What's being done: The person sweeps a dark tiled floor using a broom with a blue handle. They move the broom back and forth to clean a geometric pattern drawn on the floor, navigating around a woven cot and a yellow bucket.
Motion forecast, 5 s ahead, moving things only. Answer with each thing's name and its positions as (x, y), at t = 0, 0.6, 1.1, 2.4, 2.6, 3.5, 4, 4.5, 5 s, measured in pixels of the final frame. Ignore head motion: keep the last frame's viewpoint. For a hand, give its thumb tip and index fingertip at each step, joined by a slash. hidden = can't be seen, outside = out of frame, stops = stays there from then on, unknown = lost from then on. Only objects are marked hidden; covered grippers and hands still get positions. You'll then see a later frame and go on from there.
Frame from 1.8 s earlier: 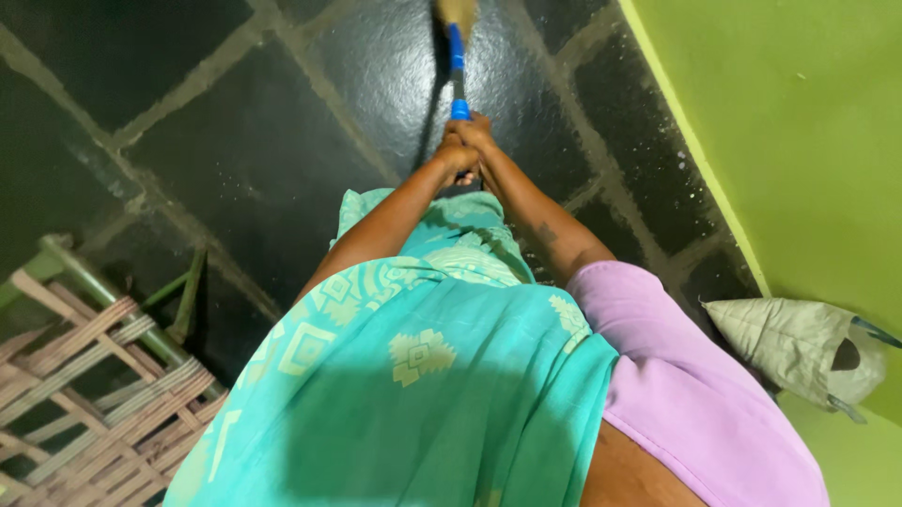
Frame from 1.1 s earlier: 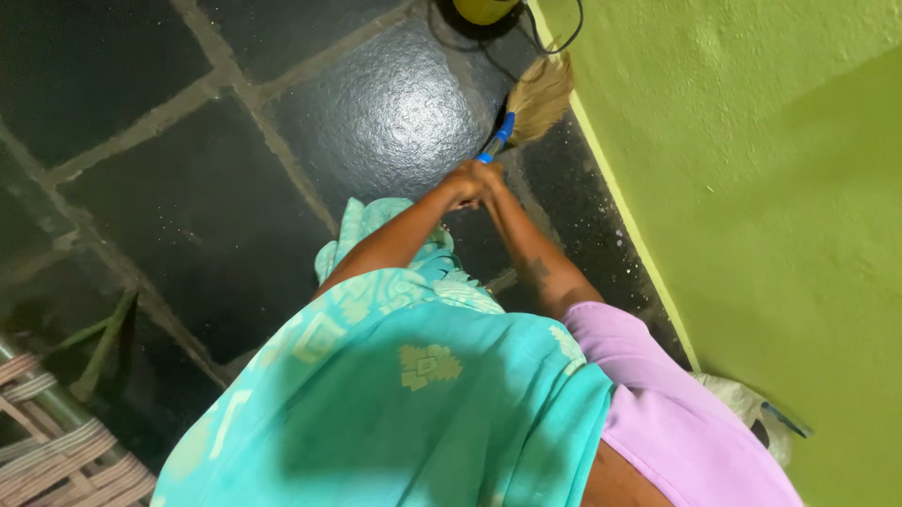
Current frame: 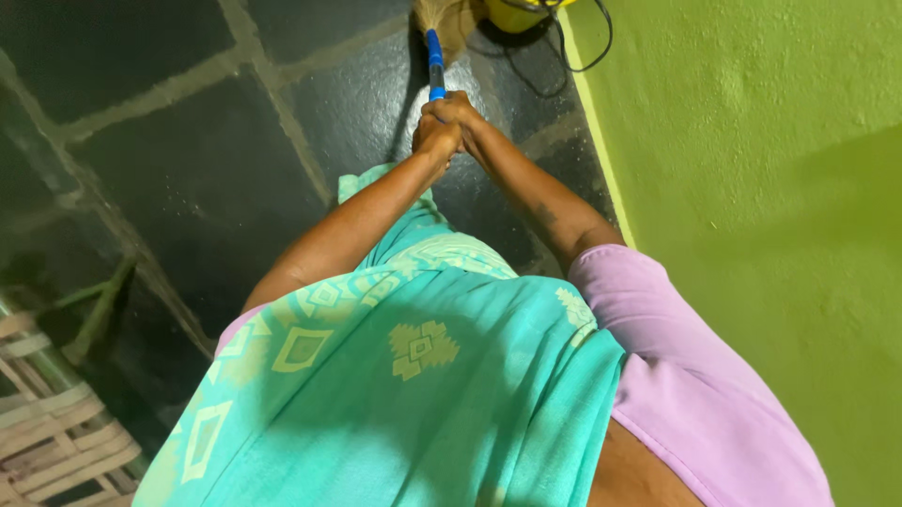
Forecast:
grass broom with blue handle: (435, 58) (433, 42) outside outside outside outside outside (342, 11) (219, 40)
left hand: (457, 141)/(451, 133) (433, 113)/(429, 85) (467, 36)/(452, 17) outside outside outside (414, 40)/(400, 40) (349, 122)/(340, 125) (294, 119)/(297, 125)
right hand: (427, 114)/(432, 115) (417, 83)/(416, 97) (437, 29)/(440, 38) outside outside outside (397, 18)/(411, 2) (324, 95)/(340, 74) (264, 114)/(263, 97)

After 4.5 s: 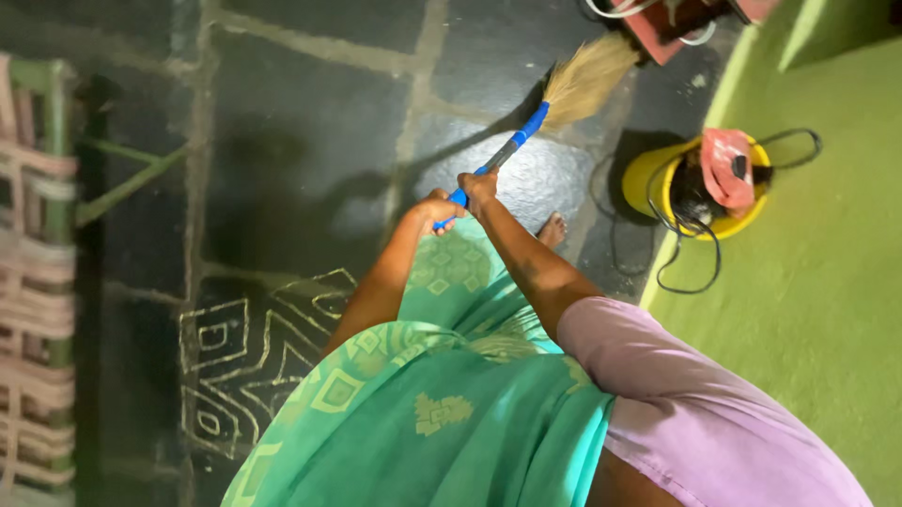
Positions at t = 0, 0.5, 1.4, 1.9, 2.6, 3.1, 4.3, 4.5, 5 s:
grass broom with blue handle: (527, 130) (415, 87) (384, 142) (383, 194) (285, 340) (319, 233) (255, 354) (232, 376) (209, 460)
left hand: (464, 214)/(454, 210) (424, 189)/(423, 194) (429, 231)/(426, 232) (424, 260)/(419, 260) (368, 322)/(363, 324) (396, 245)/(388, 242) (333, 363)/(334, 362) (317, 394)/(317, 390) (283, 429)/(286, 423)
right hand: (460, 174)/(484, 165) (402, 158)/(411, 142) (401, 197)/(405, 190) (391, 239)/(392, 233) (350, 338)/(346, 332) (370, 252)/(370, 242) (300, 374)/(304, 367) (296, 390)/(297, 380) (259, 458)/(264, 450)

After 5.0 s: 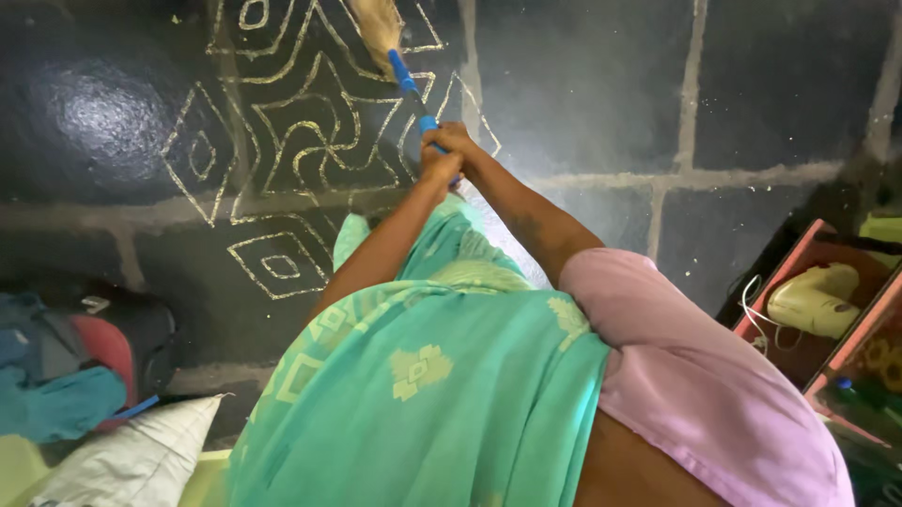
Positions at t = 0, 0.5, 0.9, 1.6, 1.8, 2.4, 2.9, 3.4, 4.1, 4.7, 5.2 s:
grass broom with blue handle: (403, 77) outside outside outside outside outside outside outside outside (560, 28) (578, 54)
left hand: (465, 157)/(456, 154) (471, 86)/(463, 62) (428, 57)/(392, 43) (351, 39)/(324, 31) (303, 27)/(262, 13) outside outside (385, 0)/outside (468, 64)/(472, 58) (534, 141)/(520, 119) (555, 156)/(557, 152)
right hand: (421, 137)/(423, 138) (450, 56)/(453, 61) (391, 45)/(393, 43) (317, 20)/(324, 20) outside outside outside outside outside/(463, 8) (512, 107)/(515, 118) (536, 109)/(542, 116)

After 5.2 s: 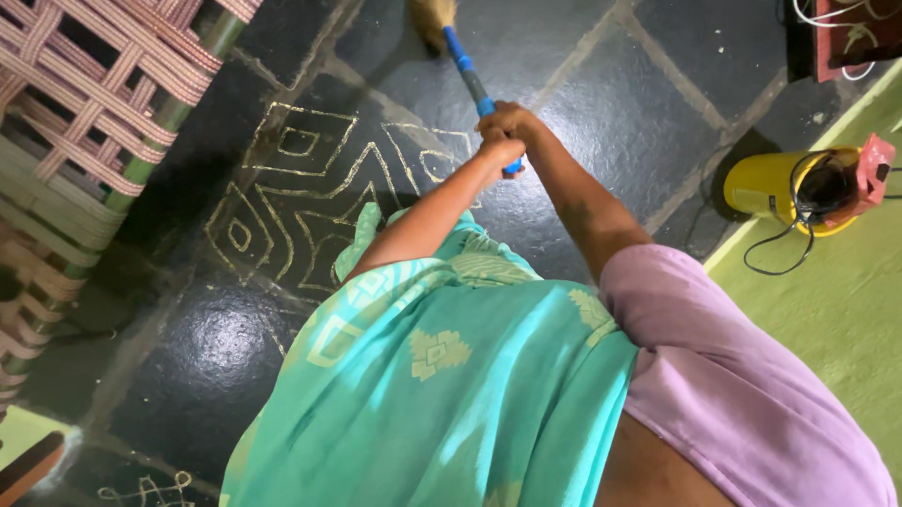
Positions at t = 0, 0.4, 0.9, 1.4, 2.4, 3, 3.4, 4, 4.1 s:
grass broom with blue handle: (461, 58) (475, 59) (474, 63) (509, 240) (537, 184) (569, 260) (594, 170) (588, 315) (584, 312)
left hand: (523, 150)/(521, 141) (542, 171)/(533, 160) (507, 193)/(498, 173) (452, 274)/(457, 269) (496, 222)/(510, 191) (511, 251)/(520, 242) (512, 215)/(530, 190) (544, 302)/(548, 293) (549, 298)/(558, 287)
right hand: (473, 127)/(482, 121) (495, 146)/(503, 131) (472, 153)/(485, 141) (456, 225)/(463, 225) (508, 177)/(513, 181) (522, 224)/(524, 232) (527, 175)/(539, 178) (554, 273)/(555, 281) (558, 268)/(559, 277)

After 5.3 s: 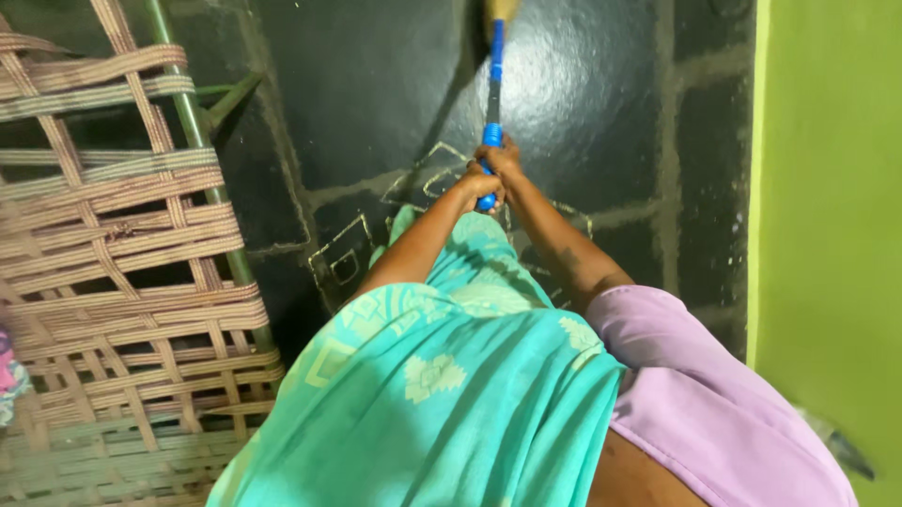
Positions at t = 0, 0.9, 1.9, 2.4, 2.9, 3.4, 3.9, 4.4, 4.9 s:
grass broom with blue handle: (496, 65) (551, 222) (589, 403) (489, 242) (502, 352) (438, 337) (404, 203) (464, 264) (405, 171)
left hand: (502, 192)/(498, 177) (521, 285)/(518, 275) (528, 414)/(531, 409) (452, 316)/(446, 286) (432, 387)/(446, 363) (368, 332)/(377, 324) (378, 279)/(371, 246) (408, 309)/(428, 282) (381, 256)/(385, 242)
right hand: (477, 151)/(489, 137) (509, 237)/(521, 234) (531, 371)/(536, 375) (439, 273)/(448, 272) (444, 341)/(450, 341) (377, 294)/(383, 293) (364, 226)/(370, 225) (414, 267)/(423, 266) (372, 216)/(384, 212)

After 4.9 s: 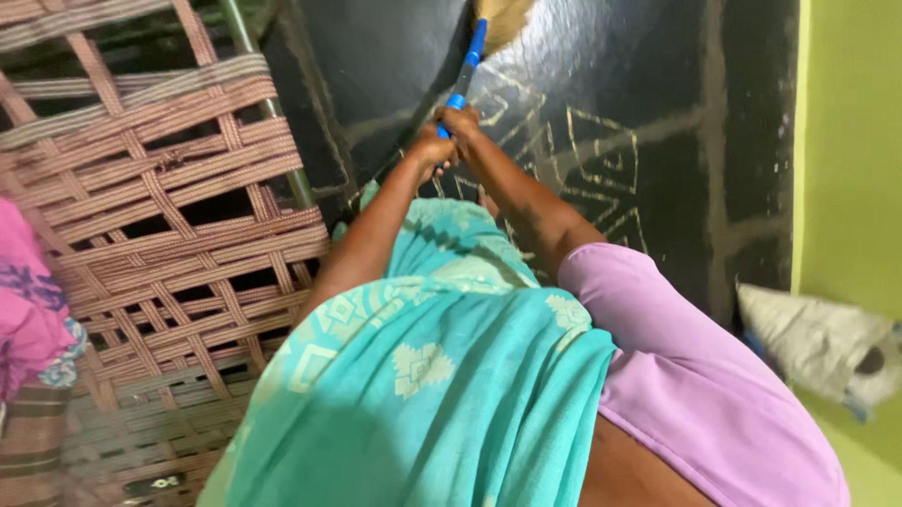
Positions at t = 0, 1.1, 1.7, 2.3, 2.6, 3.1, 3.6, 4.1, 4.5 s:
grass broom with blue handle: (474, 52) (416, 62) (455, 88) (531, 55) (526, 62) outside (595, 70) outside outside
left hand: (455, 150)/(456, 136) (509, 124)/(504, 119) (553, 139)/(548, 137) (568, 153)/(564, 147) (540, 151)/(537, 140) (483, 120)/(476, 108) (535, 127)/(547, 109) (528, 80)/(527, 63) (603, 75)/(592, 41)
right hand: (437, 113)/(446, 110) (459, 121)/(457, 100) (506, 140)/(500, 126) (530, 125)/(531, 114) (506, 129)/(510, 120) (449, 85)/(458, 73) (532, 94)/(543, 93) (510, 42)/(519, 39) (582, 29)/(587, 26)

